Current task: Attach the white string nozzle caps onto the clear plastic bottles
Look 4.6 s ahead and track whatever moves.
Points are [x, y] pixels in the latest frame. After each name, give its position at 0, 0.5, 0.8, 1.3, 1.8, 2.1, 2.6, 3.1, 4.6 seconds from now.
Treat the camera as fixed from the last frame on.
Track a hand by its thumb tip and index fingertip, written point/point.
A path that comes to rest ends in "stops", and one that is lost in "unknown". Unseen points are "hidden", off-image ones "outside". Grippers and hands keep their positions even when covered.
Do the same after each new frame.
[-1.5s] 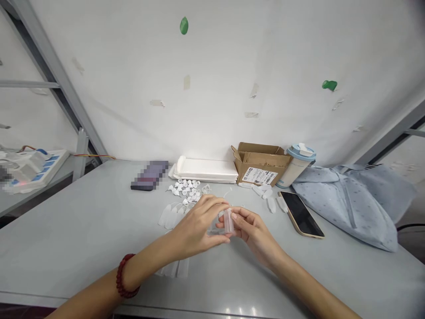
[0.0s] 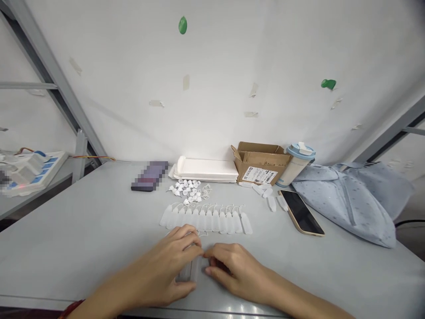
clear plastic bottle: [268, 192] [268, 192] [268, 192] [268, 192] [265, 194] [264, 195] [263, 196] [259, 195] [257, 197]
left hand: [190, 282]/[203, 268] [187, 276]/[205, 259] [195, 274]/[207, 254] [202, 197]/[209, 200] [197, 202]/[205, 203] [194, 200]/[207, 198] [195, 198]/[208, 192] [199, 196]/[210, 187] [203, 194]/[210, 175]
right hand: [208, 271]/[203, 266] [207, 274]/[202, 266] [209, 273]/[203, 263] [246, 204]/[240, 203] [264, 198]/[264, 188] [264, 197]/[264, 189] [262, 197]/[261, 190] [263, 198]/[258, 192] [254, 199]/[250, 195]

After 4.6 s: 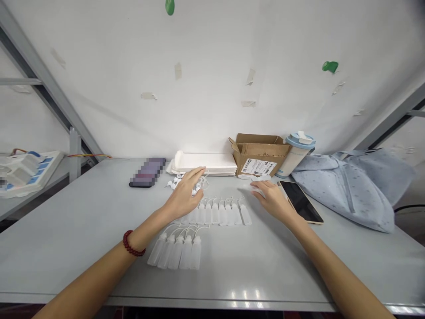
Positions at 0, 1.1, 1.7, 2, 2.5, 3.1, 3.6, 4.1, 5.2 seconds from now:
clear plastic bottle: [256, 189] [229, 198] [229, 202] [231, 203] [232, 202] [230, 210] [227, 218] [228, 224] [206, 253]
white string nozzle cap: [202, 178] [223, 190] [230, 194] [232, 195] [233, 197] [231, 196] [229, 203] [227, 209] hidden
left hand: [201, 188]/[207, 168] [214, 208]/[227, 188] [217, 215]/[235, 196] [219, 216]/[237, 199] [219, 217]/[239, 204] [231, 226]/[236, 195] [228, 225]/[236, 208] [231, 234]/[233, 214] [203, 268]/[212, 247]
right hand: [253, 191]/[250, 186] [233, 203]/[230, 194] [231, 207]/[228, 194] [232, 206]/[228, 195] [234, 205]/[230, 194] [236, 203]/[225, 198] [229, 209]/[221, 209] [230, 212]/[219, 219] [215, 255]/[210, 255]

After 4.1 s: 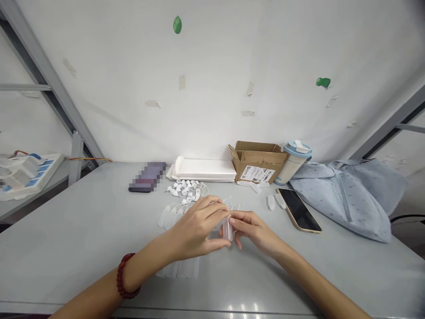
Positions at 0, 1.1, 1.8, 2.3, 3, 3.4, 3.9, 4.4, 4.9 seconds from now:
clear plastic bottle: [227, 230] [205, 261] stops
white string nozzle cap: [227, 215] hidden [204, 246] stops
clear plastic bottle: [255, 188] [255, 188] [255, 188] [255, 188] [254, 189] [247, 190] [226, 209] [227, 212] [228, 220]
white string nozzle cap: hidden hidden hidden hidden [194, 185] [196, 189] [211, 206] [214, 209] [216, 215]
left hand: [230, 241]/[233, 221] [202, 276]/[211, 255] [210, 248]/[214, 230] [198, 191]/[201, 187] [192, 189]/[197, 183] [197, 190]/[201, 192] [213, 204]/[214, 205] [215, 209]/[216, 210] [219, 215]/[217, 217]
right hand: [229, 219]/[219, 226] [214, 263]/[209, 263] [224, 253]/[215, 251] [261, 191]/[257, 187] [255, 196]/[251, 194] [256, 191]/[250, 191] [234, 213]/[231, 209] [232, 216]/[230, 210] [227, 225]/[225, 216]

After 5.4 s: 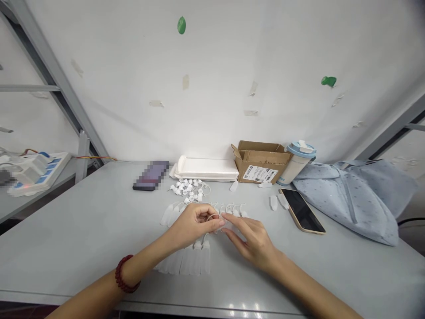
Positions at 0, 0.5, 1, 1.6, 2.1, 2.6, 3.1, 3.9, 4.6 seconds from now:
clear plastic bottle: [226, 223] [230, 218] [229, 224] [218, 264] [219, 267] [217, 254] [216, 262] stops
white string nozzle cap: [219, 217] [224, 209] [227, 209] hidden hidden hidden [215, 245] stops
clear plastic bottle: [274, 203] [274, 203] [274, 203] [274, 203] [274, 203] [274, 203] [273, 202] [272, 202] [243, 204]
white string nozzle cap: hidden hidden hidden hidden hidden hidden hidden [208, 190] [219, 202]
left hand: [225, 221]/[219, 227] [224, 222]/[223, 222] [229, 235]/[232, 211] [218, 278]/[221, 260] [214, 287]/[218, 263] [225, 268]/[220, 250] [199, 192]/[204, 189] [206, 196]/[211, 199] [200, 197]/[218, 202]
right hand: [228, 230]/[219, 216] [230, 222]/[227, 213] [232, 215]/[224, 211] [220, 255]/[225, 258] [220, 257]/[225, 265] [222, 260]/[231, 271] [264, 198]/[264, 203] [278, 201]/[269, 198] [243, 207]/[243, 203]

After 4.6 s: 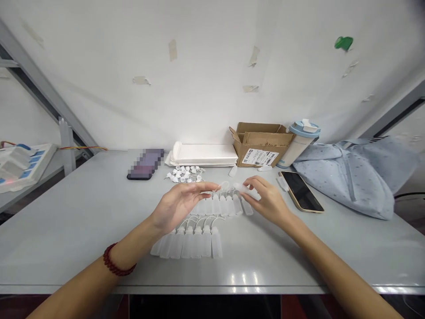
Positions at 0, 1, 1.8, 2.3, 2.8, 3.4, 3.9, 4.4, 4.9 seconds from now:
clear plastic bottle: [243, 189] [234, 193] [229, 203] [226, 212] [225, 213] [228, 215] [230, 236] [225, 248] [226, 245]
white string nozzle cap: [218, 188] [222, 191] [222, 196] [225, 198] [225, 198] [227, 200] [227, 222] [226, 224] [225, 226]
left hand: [197, 183]/[217, 188] [201, 186]/[220, 192] [216, 202]/[224, 196] [225, 223]/[232, 196] [225, 221]/[232, 202] [228, 225]/[232, 203] [233, 253]/[232, 227] [228, 266]/[224, 240] [231, 262]/[224, 235]
right hand: [244, 191]/[243, 188] [237, 199]/[235, 186] [233, 211]/[225, 194] [228, 215]/[220, 201] [228, 213]/[220, 200] [230, 214]/[224, 207] [227, 225]/[230, 233] [225, 238]/[240, 248] [224, 238]/[240, 246]

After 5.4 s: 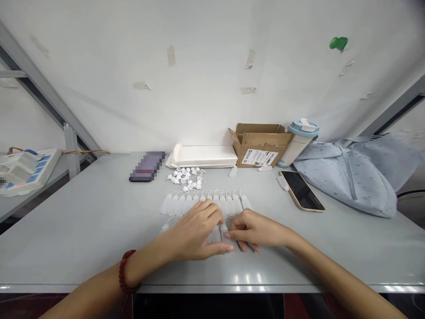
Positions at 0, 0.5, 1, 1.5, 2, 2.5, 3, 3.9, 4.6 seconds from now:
clear plastic bottle: [283, 183] [282, 181] [282, 180] [269, 177] [251, 184] [240, 188] [240, 189] [233, 192] [229, 197]
white string nozzle cap: hidden hidden hidden [199, 177] [202, 176] [202, 177] [205, 182] [214, 189] [218, 196]
left hand: [233, 252]/[223, 229] [200, 182]/[202, 180] [203, 185]/[204, 182] [201, 177]/[204, 172] [198, 178]/[201, 176] [199, 183]/[208, 175] [206, 186]/[208, 189] [214, 190]/[215, 188] [206, 205]/[220, 203]
right hand: [225, 236]/[242, 245] [262, 179]/[265, 186] [283, 183]/[279, 177] [270, 182]/[266, 173] [247, 185]/[243, 181] [242, 190]/[238, 187] [241, 190]/[237, 187] [237, 196]/[238, 199] [234, 201]/[234, 203]

